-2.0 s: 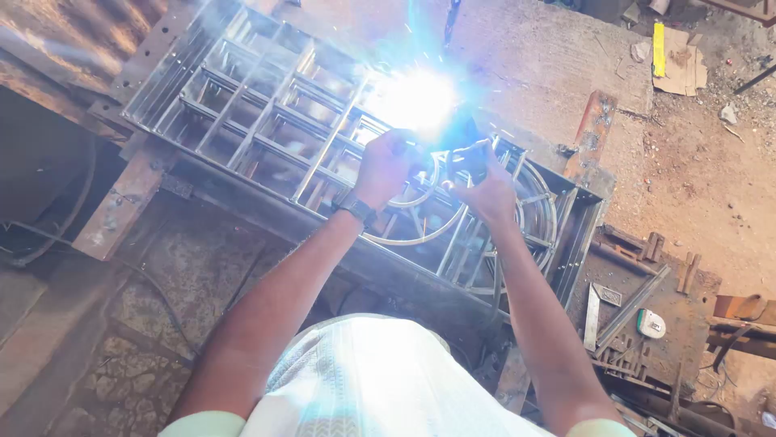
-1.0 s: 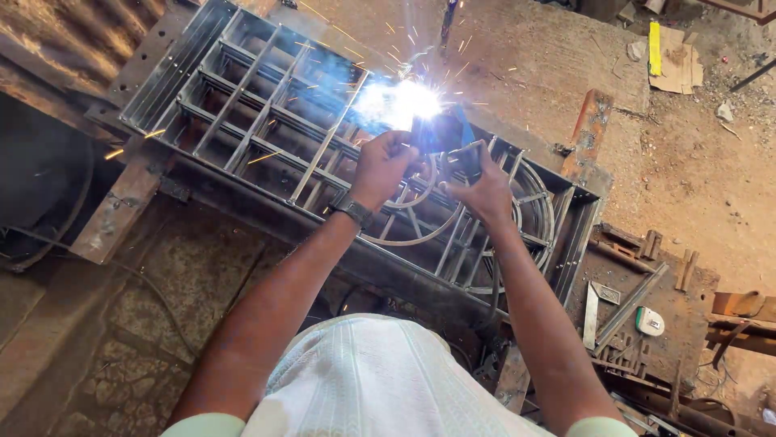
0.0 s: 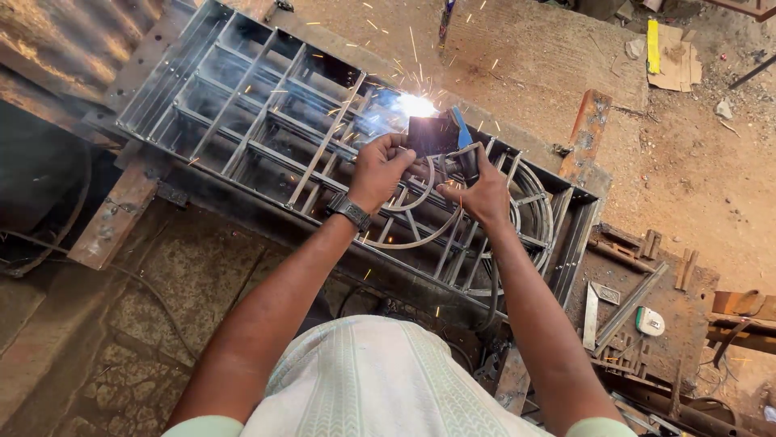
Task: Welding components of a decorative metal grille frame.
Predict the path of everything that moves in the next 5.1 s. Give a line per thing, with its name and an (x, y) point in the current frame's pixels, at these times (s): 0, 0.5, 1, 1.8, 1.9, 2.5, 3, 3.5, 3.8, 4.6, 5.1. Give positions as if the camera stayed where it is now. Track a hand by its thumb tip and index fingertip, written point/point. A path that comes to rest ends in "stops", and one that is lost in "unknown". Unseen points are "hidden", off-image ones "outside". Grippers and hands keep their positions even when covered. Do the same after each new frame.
dark welding glass: (430, 135) (432, 135) (433, 136) (357, 106) (347, 109) (340, 115) (404, 152) (404, 148) (402, 149) (353, 124) (414, 153)
blue and black electrode holder: (464, 151) (466, 151) (464, 155) (500, 123) (486, 133) (444, 140) (447, 152) (443, 151) (440, 151) (444, 147) (449, 157)
left hand: (411, 152)/(415, 145) (413, 153)/(415, 143) (413, 152)/(413, 144) (351, 130)/(347, 118) (340, 133)/(334, 124) (334, 138)/(328, 131) (388, 168)/(391, 157) (385, 168)/(387, 160) (384, 169)/(387, 161) (347, 149)/(341, 141) (395, 173)/(398, 157)
right hand: (439, 190)/(483, 142) (438, 190)/(485, 143) (437, 196)/(483, 144) (469, 169)/(501, 130) (464, 177)/(486, 144) (431, 194)/(468, 140) (431, 197)/(465, 139) (428, 203)/(462, 145) (429, 202)/(459, 143) (431, 201)/(467, 146) (435, 201)/(460, 152)

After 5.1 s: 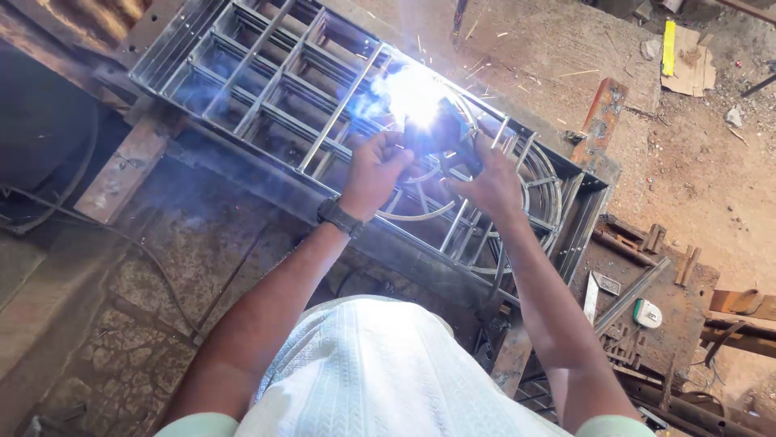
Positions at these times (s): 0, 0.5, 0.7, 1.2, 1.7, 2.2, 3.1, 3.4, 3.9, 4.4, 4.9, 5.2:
dark welding glass: (430, 134) (431, 135) (430, 135) (428, 146) (366, 121) (409, 151) (408, 144) (407, 143) (341, 113) (417, 151) stops
blue and black electrode holder: (463, 141) (465, 145) (463, 144) (463, 153) (442, 151) (449, 162) (447, 163) (446, 164) (441, 144) (450, 164) (451, 170) (451, 171)
left hand: (409, 154)/(413, 136) (408, 154)/(411, 146) (408, 154)/(411, 145) (404, 160)/(402, 148) (355, 145)/(351, 136) (390, 172)/(391, 165) (388, 164)/(390, 157) (388, 164)/(390, 157) (337, 137)/(334, 132) (396, 170)/(399, 158) stops
right hand: (445, 185)/(474, 137) (443, 188)/(479, 135) (441, 189)/(479, 134) (448, 187)/(455, 151) (433, 206)/(466, 149) stops

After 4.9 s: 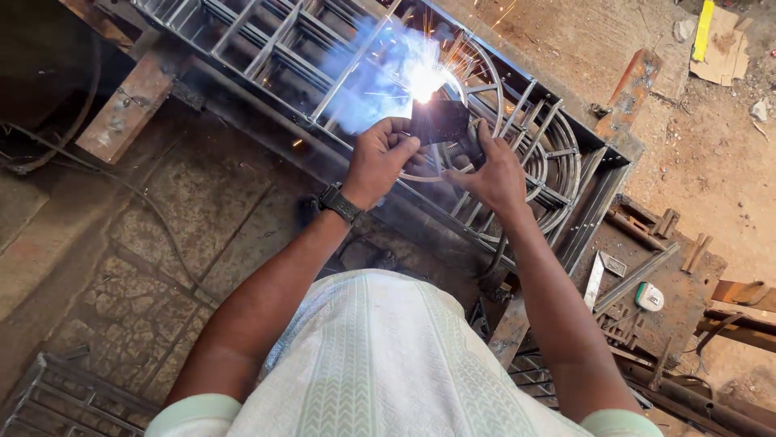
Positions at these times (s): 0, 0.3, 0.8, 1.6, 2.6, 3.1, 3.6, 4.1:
dark welding glass: (439, 120) (439, 121) (440, 121) (409, 97) (525, 125) (521, 128) (474, 94) (470, 89)
blue and black electrode holder: (472, 144) (471, 146) (472, 146) (512, 111) (531, 94) (527, 96) (517, 124) (500, 124)
left hand: (415, 140)/(418, 130) (415, 139)/(418, 130) (415, 139)/(420, 130) (394, 119)/(386, 103) (489, 143)/(496, 128) (486, 145)/(493, 132) (455, 120)/(454, 105) (447, 111)/(448, 102)
right hand: (445, 179)/(488, 120) (445, 180)/(487, 122) (444, 182)/(487, 126) (479, 153)/(516, 124) (486, 151)/(519, 129) (485, 154)/(526, 131) (483, 161)/(526, 133) (471, 165)/(520, 126)

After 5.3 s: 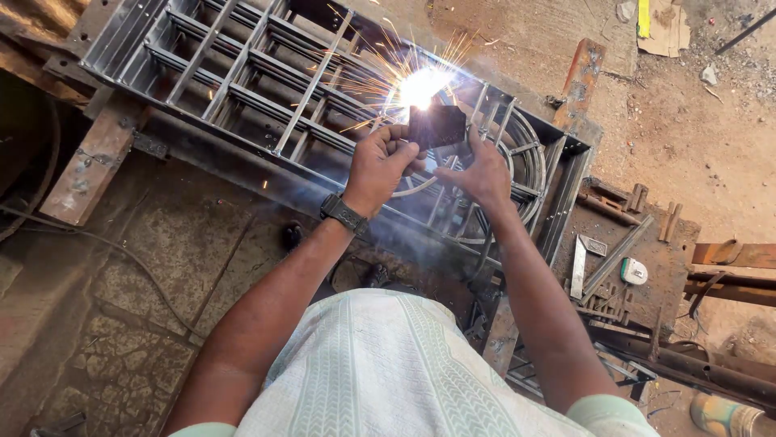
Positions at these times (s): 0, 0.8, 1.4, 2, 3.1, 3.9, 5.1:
dark welding glass: (436, 126) (424, 123) (371, 118) (378, 100) (417, 141) (420, 146) (429, 148)
blue and black electrode holder: (462, 146) (464, 135) (449, 160) (455, 182) (424, 189) (421, 192) (433, 200)
left hand: (412, 145)/(415, 135) (402, 145)/(402, 133) (360, 138)/(358, 132) (359, 117)/(360, 112) (392, 145)/(404, 139) (391, 146)/(401, 142) (399, 149)/(409, 146)
right hand: (436, 176)/(470, 127) (441, 179)/(481, 131) (433, 207)/(473, 161) (438, 206)/(451, 193) (410, 202)/(432, 177) (408, 206)/(430, 188) (419, 216)/(446, 191)

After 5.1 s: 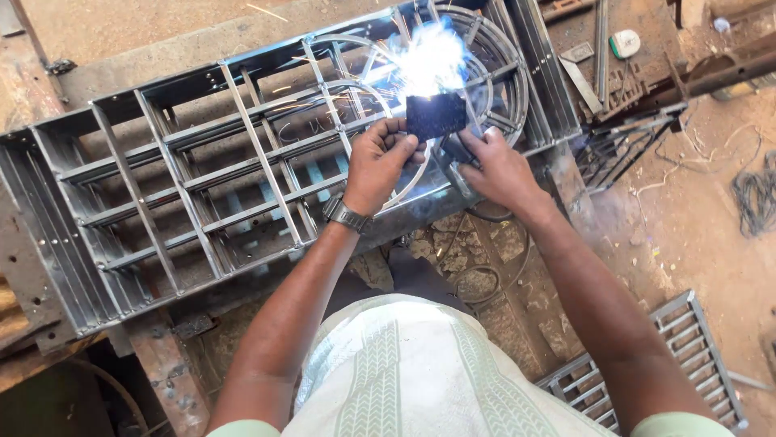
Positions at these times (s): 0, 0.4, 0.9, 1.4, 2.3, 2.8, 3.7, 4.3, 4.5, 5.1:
dark welding glass: (435, 114) (393, 71) (389, 66) (455, 97) (444, 98) (444, 99) (370, 82) (420, 108) stops
blue and black electrode holder: (461, 146) (484, 122) (472, 101) (471, 130) (465, 129) (464, 129) (434, 105) (445, 132) stops
left hand: (412, 139)/(414, 126) (381, 99)/(378, 90) (378, 95)/(375, 86) (427, 122)/(429, 108) (419, 121)/(420, 109) (419, 123)/(421, 109) (358, 113)/(357, 101) (397, 133)/(398, 118) stops
right hand: (463, 170)/(465, 128) (490, 140)/(492, 115) (446, 149)/(497, 102) (443, 150)/(471, 108) (441, 153)/(484, 94) (440, 156)/(487, 99) (421, 154)/(453, 99) (422, 157)/(446, 97) (423, 156)/(448, 96) (423, 158)/(446, 108)

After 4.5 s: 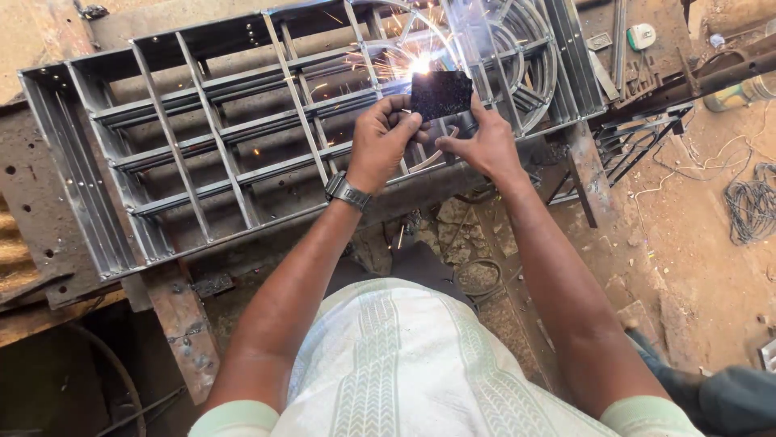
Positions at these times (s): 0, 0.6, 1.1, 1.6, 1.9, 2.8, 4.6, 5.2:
dark welding glass: (441, 93) (440, 93) (439, 94) (331, 97) (301, 136) (327, 116) hidden hidden
blue and black electrode holder: (462, 123) (462, 122) (461, 121) (561, 144) (642, 175) (577, 133) (502, 238) (503, 294)
thin welding electrode rod: hidden hidden hidden hidden hidden hidden outside (405, 328)
left hand: (416, 116)/(418, 103) (416, 114)/(417, 102) (415, 116)/(417, 103) (323, 124)/(320, 113) (299, 156)/(299, 150) (322, 126)/(311, 120) outside (407, 344)/(404, 337)
right hand: (439, 146)/(469, 86) (438, 147)/(465, 98) (439, 146)/(464, 93) (568, 129)/(564, 117) (635, 180)/(628, 166) (560, 161)/(566, 141) (523, 261)/(529, 253) (508, 323)/(505, 300)

